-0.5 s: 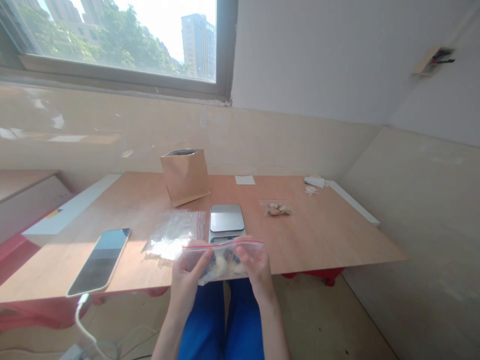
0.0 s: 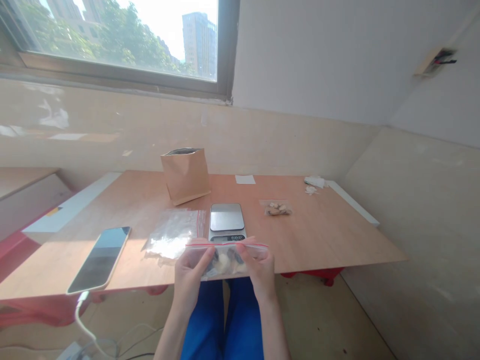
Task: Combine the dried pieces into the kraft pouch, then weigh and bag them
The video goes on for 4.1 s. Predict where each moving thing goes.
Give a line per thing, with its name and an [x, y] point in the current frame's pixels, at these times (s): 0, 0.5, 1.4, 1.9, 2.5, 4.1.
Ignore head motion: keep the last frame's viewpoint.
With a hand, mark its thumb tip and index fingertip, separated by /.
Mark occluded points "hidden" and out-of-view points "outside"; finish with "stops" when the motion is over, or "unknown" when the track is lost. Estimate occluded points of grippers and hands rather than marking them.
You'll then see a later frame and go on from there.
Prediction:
clear zip bag of mixed dried pieces: [225, 260] [224, 263] [223, 261] [227, 259] hidden [280, 216]
brown kraft pouch: [186, 176] [186, 176] [186, 176] [186, 176] [186, 176] [198, 206]
left hand: [213, 248]/[214, 246] [219, 252]/[218, 253] [221, 250]/[222, 248] [212, 243]/[219, 245] [202, 221]/[215, 225] [195, 223]/[197, 215]
right hand: [238, 244]/[236, 247] [230, 251]/[229, 252] [225, 249]/[226, 250] [256, 237]/[233, 249] unknown

